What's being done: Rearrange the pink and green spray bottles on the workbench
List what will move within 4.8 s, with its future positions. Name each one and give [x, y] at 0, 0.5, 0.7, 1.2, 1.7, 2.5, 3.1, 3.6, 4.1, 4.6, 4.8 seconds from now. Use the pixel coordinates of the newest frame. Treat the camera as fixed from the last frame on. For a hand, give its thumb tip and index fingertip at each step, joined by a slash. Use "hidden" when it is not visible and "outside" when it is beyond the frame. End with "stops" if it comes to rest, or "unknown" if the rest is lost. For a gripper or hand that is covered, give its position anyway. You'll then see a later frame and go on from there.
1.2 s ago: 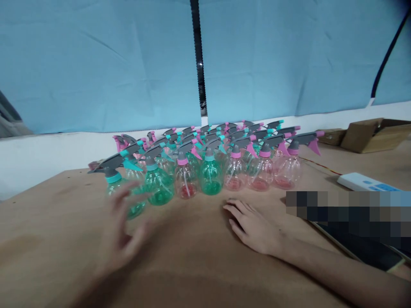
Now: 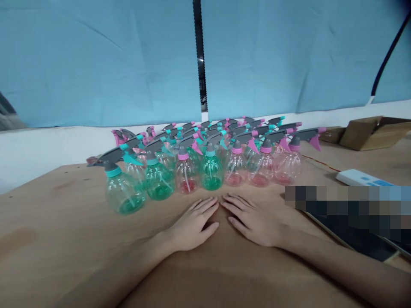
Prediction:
green spray bottle: hidden hidden hidden hidden hidden hidden [177, 102] [211, 190] [211, 191] [215, 192] [214, 195]

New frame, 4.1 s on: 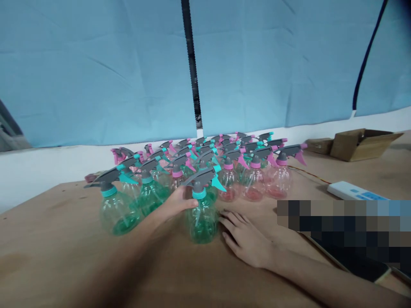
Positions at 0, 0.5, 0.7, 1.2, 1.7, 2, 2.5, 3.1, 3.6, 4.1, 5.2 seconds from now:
green spray bottle: [202, 210] [206, 211] [205, 214] [205, 211] [205, 211] [205, 212] [205, 210] [204, 211] [205, 212] hidden [154, 202]
left hand: [200, 201]/[207, 177] [215, 193]/[229, 180] [209, 194]/[225, 185] [207, 192]/[219, 184] [207, 192]/[220, 178] [206, 192]/[219, 185] [206, 191]/[217, 176] [205, 191]/[217, 186] [207, 191]/[218, 181] unknown

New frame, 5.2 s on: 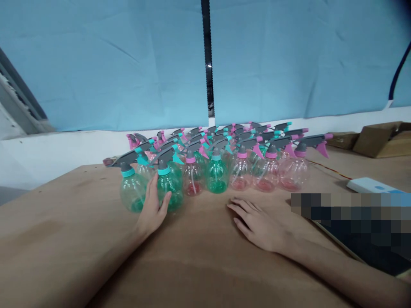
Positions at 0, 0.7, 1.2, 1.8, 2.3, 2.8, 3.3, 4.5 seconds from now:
green spray bottle: [168, 183] [169, 174] stops
left hand: [170, 192]/[159, 171] [171, 183]/[161, 165] [189, 206]/[200, 191] [219, 216]/[228, 204] unknown

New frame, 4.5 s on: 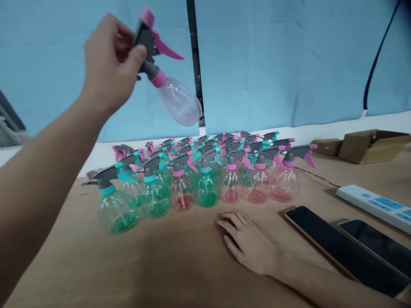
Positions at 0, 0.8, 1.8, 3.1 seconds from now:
pink spray bottle: [171, 86] [200, 213] [207, 209] [205, 206]
left hand: [174, 116]/[173, 113] [204, 182]/[199, 180] [214, 193]/[225, 173] [208, 192]/[218, 173]

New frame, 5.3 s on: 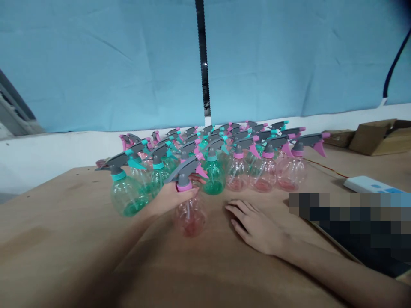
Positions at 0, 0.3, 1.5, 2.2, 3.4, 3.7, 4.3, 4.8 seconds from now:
pink spray bottle: [188, 201] [183, 191] [189, 172] stops
left hand: [198, 191]/[200, 181] [188, 197]/[180, 176] [187, 185]/[181, 166] [221, 233]/[228, 210] [220, 231]/[227, 211] [221, 230]/[228, 212] [207, 122]/[213, 121] [219, 132]/[218, 129]

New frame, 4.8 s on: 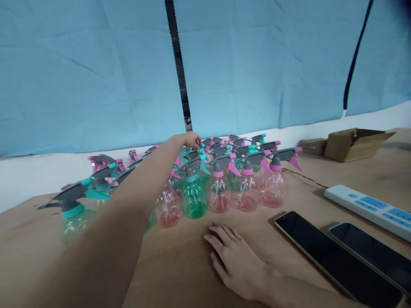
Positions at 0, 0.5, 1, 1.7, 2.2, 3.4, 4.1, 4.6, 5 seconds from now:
green spray bottle: [195, 149] [193, 146] [176, 92] [186, 228] [191, 224] [190, 227] [193, 237] stops
left hand: [200, 149]/[200, 146] [196, 136]/[194, 132] [139, 16]/[142, 21] [194, 187]/[194, 185] [190, 212]/[193, 182] [187, 205]/[198, 191] [198, 216]/[213, 203] [194, 213]/[206, 204] [195, 210]/[209, 189]
right hand: [213, 256]/[204, 239] [212, 255]/[203, 239] [215, 254]/[205, 239] [222, 242]/[215, 228] [223, 242]/[217, 227] [225, 245]/[215, 230] stops

